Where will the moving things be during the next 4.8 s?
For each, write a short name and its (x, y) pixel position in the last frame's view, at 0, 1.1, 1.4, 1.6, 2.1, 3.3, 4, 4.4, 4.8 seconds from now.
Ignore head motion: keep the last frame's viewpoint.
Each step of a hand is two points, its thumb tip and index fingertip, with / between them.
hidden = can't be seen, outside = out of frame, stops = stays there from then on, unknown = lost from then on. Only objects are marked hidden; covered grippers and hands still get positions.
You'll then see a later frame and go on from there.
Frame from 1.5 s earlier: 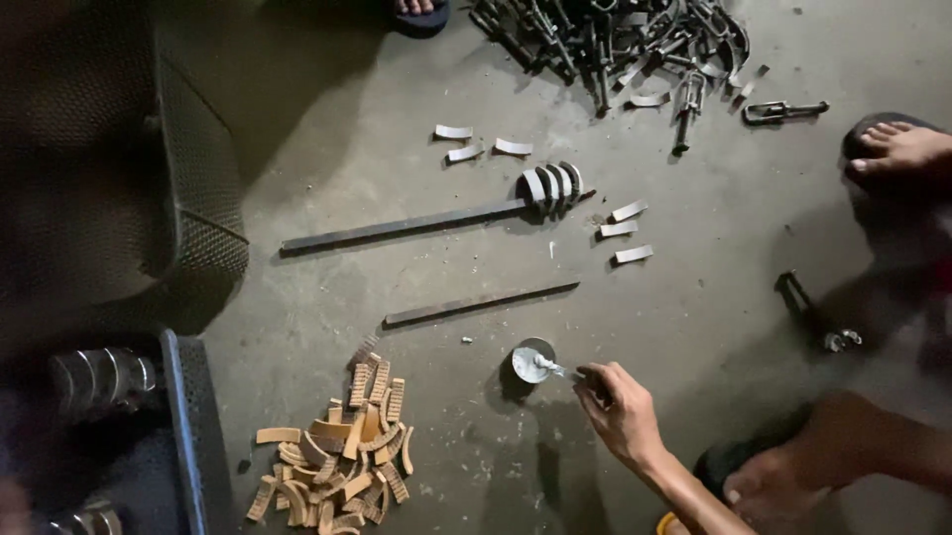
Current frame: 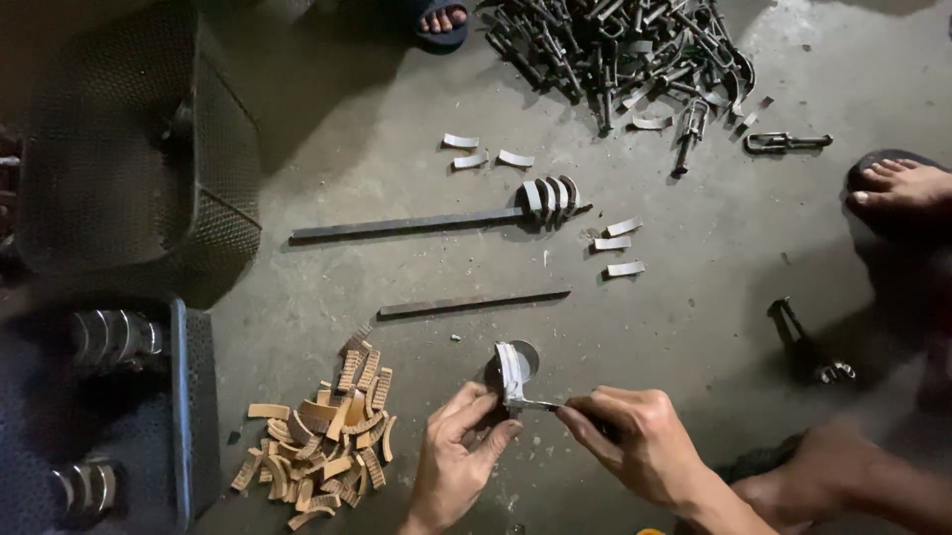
small metal spatula: (553, 407) (562, 388) (571, 394) (570, 353) (579, 390) (547, 363) (561, 353) (548, 373) (546, 379)
curved metal brake shoe: (510, 374) (529, 407) (514, 384) (530, 372) (520, 187) hidden (522, 192) stops
left hand: (523, 426)/(517, 417) (502, 454)/(518, 429) (507, 437)/(511, 418) (527, 423)/(532, 401) (513, 221)/(507, 206) (74, 414)/(59, 439) (217, 474)/(228, 442) (490, 405)/(497, 391) (512, 415)/(515, 403)
right hand: (565, 417)/(568, 419) (572, 398)/(569, 411) (584, 412)/(580, 392) (584, 376)/(583, 349) (587, 410)/(581, 403) (555, 386)/(557, 373) (564, 367)/(564, 363) (563, 386)/(552, 395) (552, 391)/(546, 400)

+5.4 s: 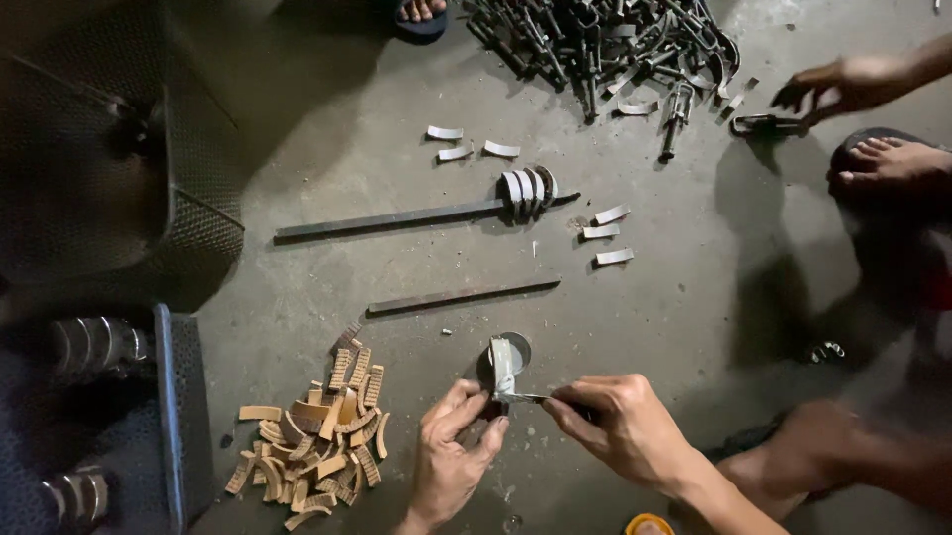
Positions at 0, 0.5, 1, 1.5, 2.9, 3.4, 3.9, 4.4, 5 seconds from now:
small metal spatula: (544, 400) (550, 387) (562, 384) (566, 344) (530, 360) (542, 381) (552, 368) (564, 374) (581, 342)
curved metal brake shoe: (501, 369) (513, 386) (526, 407) (514, 392) (498, 337) (503, 350) (516, 373) (525, 394) (504, 341)
left hand: (504, 425)/(509, 404) (504, 438)/(512, 408) (505, 456)/(517, 429) (509, 441)/(514, 418) (501, 388)/(505, 366) (502, 403)/(507, 380) (503, 420)/(511, 398) (504, 440)/(512, 415) (495, 380)/(499, 365)
right hand: (551, 411)/(551, 412) (560, 399)/(558, 401) (571, 393)/(570, 408) (577, 373)/(572, 350) (539, 370)/(532, 376) (554, 394)/(550, 391) (562, 383)/(557, 382) (574, 379)/(573, 398) (591, 370)/(585, 352)

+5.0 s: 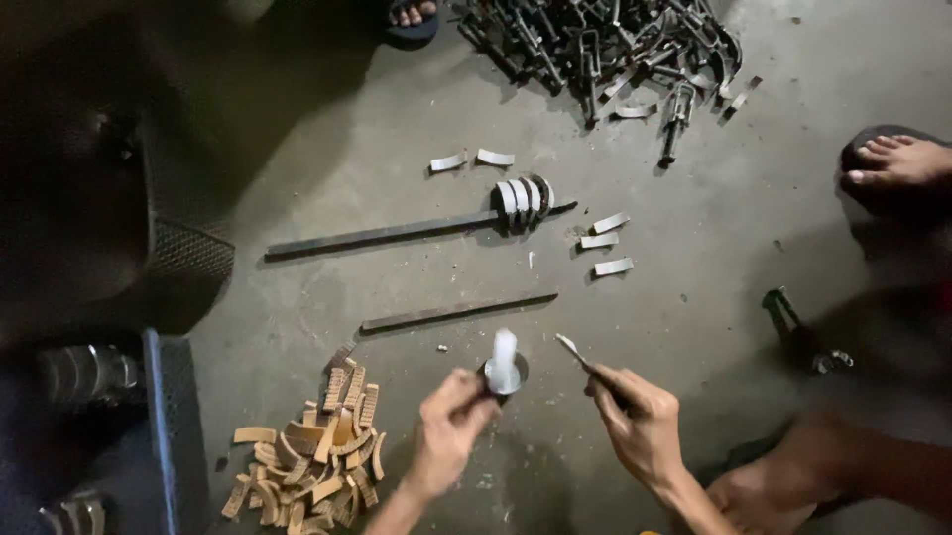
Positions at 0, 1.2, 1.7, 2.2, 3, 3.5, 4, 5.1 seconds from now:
small metal spatula: (585, 363) (564, 361) (550, 357) (532, 352) (543, 420) (546, 445) (553, 424) (560, 396)
curved metal brake shoe: (504, 361) (490, 195) stops
curved metal brake shoe: hidden hidden hidden hidden (503, 411) (502, 411) (514, 435) (459, 268)
left hand: (495, 402)/(499, 387) (219, 475)/(218, 494) (85, 447)/(78, 465) (229, 474)/(238, 473) (523, 468)/(516, 438) (517, 468)/(509, 446) (512, 483)/(516, 453) (465, 301)/(466, 292)
right hand: (595, 391)/(589, 373) (577, 386)/(571, 383) unknown

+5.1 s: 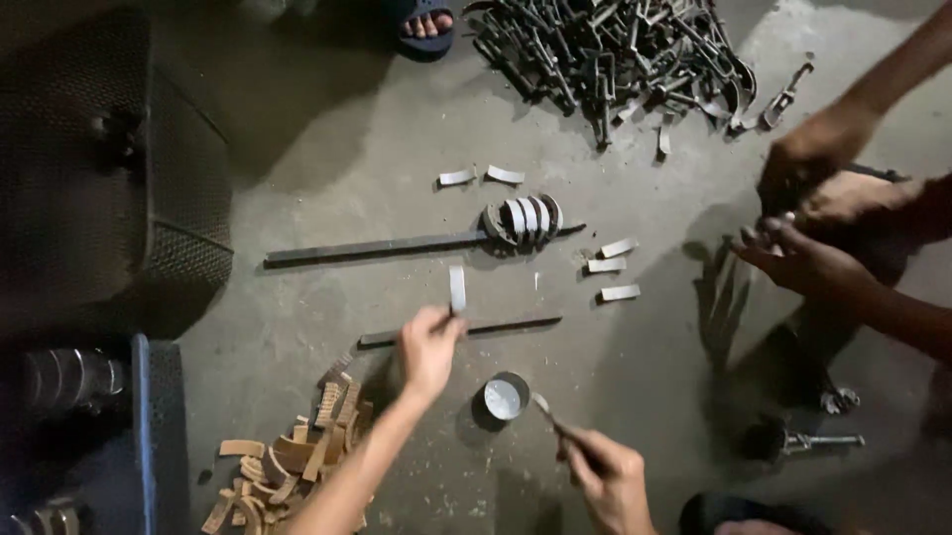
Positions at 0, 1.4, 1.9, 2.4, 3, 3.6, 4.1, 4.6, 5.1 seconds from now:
small metal spatula: (555, 424) (510, 337) (561, 378) (529, 388) (544, 393) (536, 433) (535, 459) (540, 438) (560, 427)
curved metal brake shoe: (457, 290) (483, 211) stops
curved metal brake shoe: hidden hidden hidden outside (407, 413) (483, 459) (486, 457) (501, 466) (521, 477)
left hand: (461, 323)/(462, 314) (444, 293)/(445, 279) outside (13, 449)/(7, 451) (430, 443)/(436, 427) (493, 476)/(493, 452) (496, 480)/(497, 453) (495, 487)/(495, 459) (500, 500)/(507, 471)
right hand: (568, 451)/(560, 435) (515, 354)/(516, 335) (564, 388)/(567, 365) (538, 416)/(540, 385) (554, 407)/(546, 417) (545, 446)/(541, 452) (544, 474)/(542, 466) (559, 457)/(553, 443) (570, 436)/(570, 454)

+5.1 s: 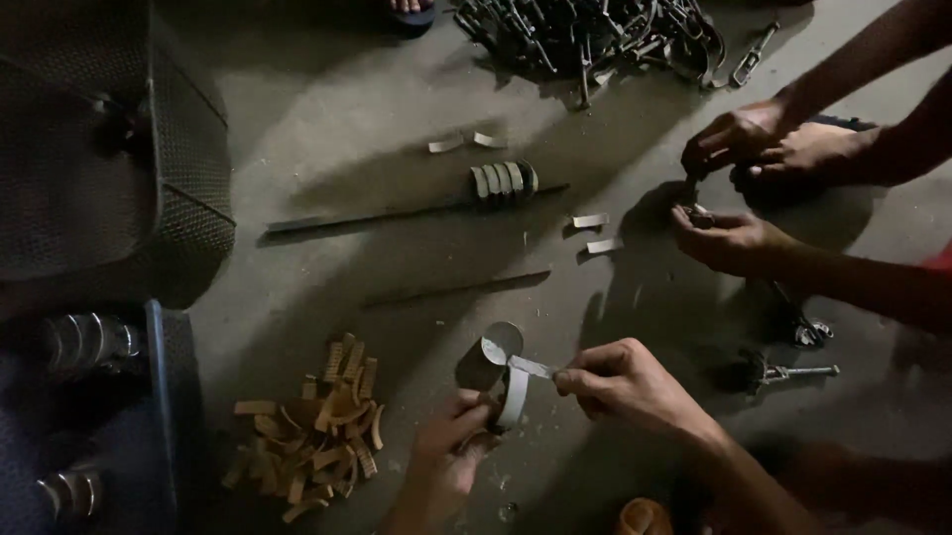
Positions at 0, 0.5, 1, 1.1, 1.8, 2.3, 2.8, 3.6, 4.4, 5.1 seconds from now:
small metal spatula: (550, 374) (566, 342) (585, 377) (580, 379) (525, 368) (519, 368) (484, 346) (495, 366) (471, 344) (494, 344)
curved metal brake shoe: (513, 398) (514, 364) (465, 188) (468, 181) (454, 190) stops
curved tan brake lining: hidden hidden hidden hidden hidden hidden (381, 347) (458, 345) (467, 401) (455, 343)
left hand: (495, 446)/(501, 417) (507, 401)/(515, 388) (467, 218)/(459, 208) (472, 214)/(464, 205) (267, 372)/(265, 358) (292, 392)/(289, 383) (378, 381)/(350, 354) (459, 380)/(439, 369) (457, 371)/(469, 338) (460, 374)/(443, 359)
right hand: (560, 381)/(561, 400) (576, 370)/(572, 349) (593, 400)/(589, 387) (589, 401)/(584, 390) (534, 388)/(534, 378) (529, 390)/(528, 377) (498, 363)/(490, 374) (508, 377)/(503, 372) (483, 369)/(472, 350) (503, 357)/(498, 372)

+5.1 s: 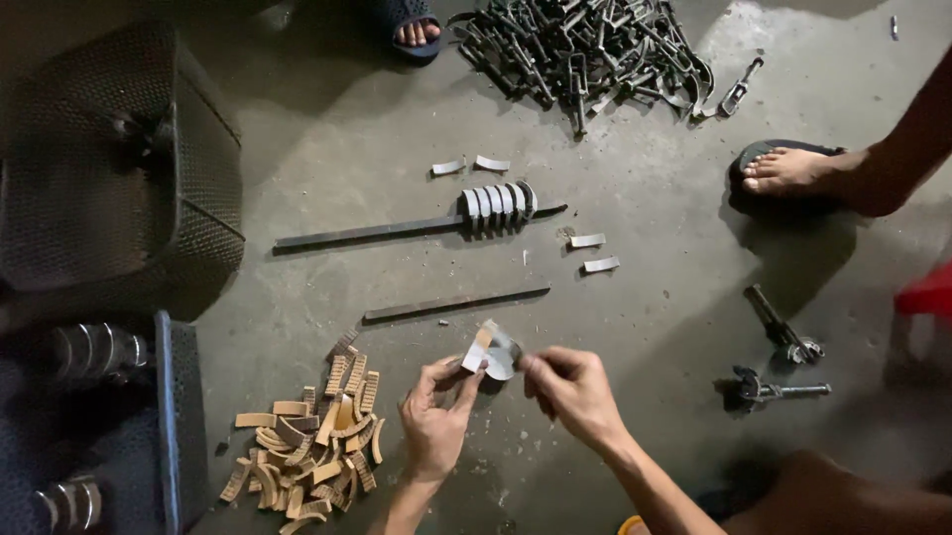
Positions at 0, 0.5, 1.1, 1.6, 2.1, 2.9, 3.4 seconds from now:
small metal spatula: (515, 351) (528, 357) (565, 329) (567, 403) (523, 355) (528, 373) (527, 379)
curved tan brake lining: (478, 349) (478, 349) (464, 326) (448, 144) (433, 153) stops
left hand: (482, 381)/(465, 366) (478, 382)/(462, 371) (459, 357)/(445, 339) (430, 160)/(422, 144) (472, 390)/(444, 306) (485, 403)/(460, 352) (268, 428)/(266, 414)
right hand: (524, 363)/(519, 378) (530, 372)/(529, 381) (572, 346)/(564, 359) (574, 409)/(570, 419) (536, 367)/(536, 361) (540, 380)/(534, 385) (539, 393)/(542, 374)

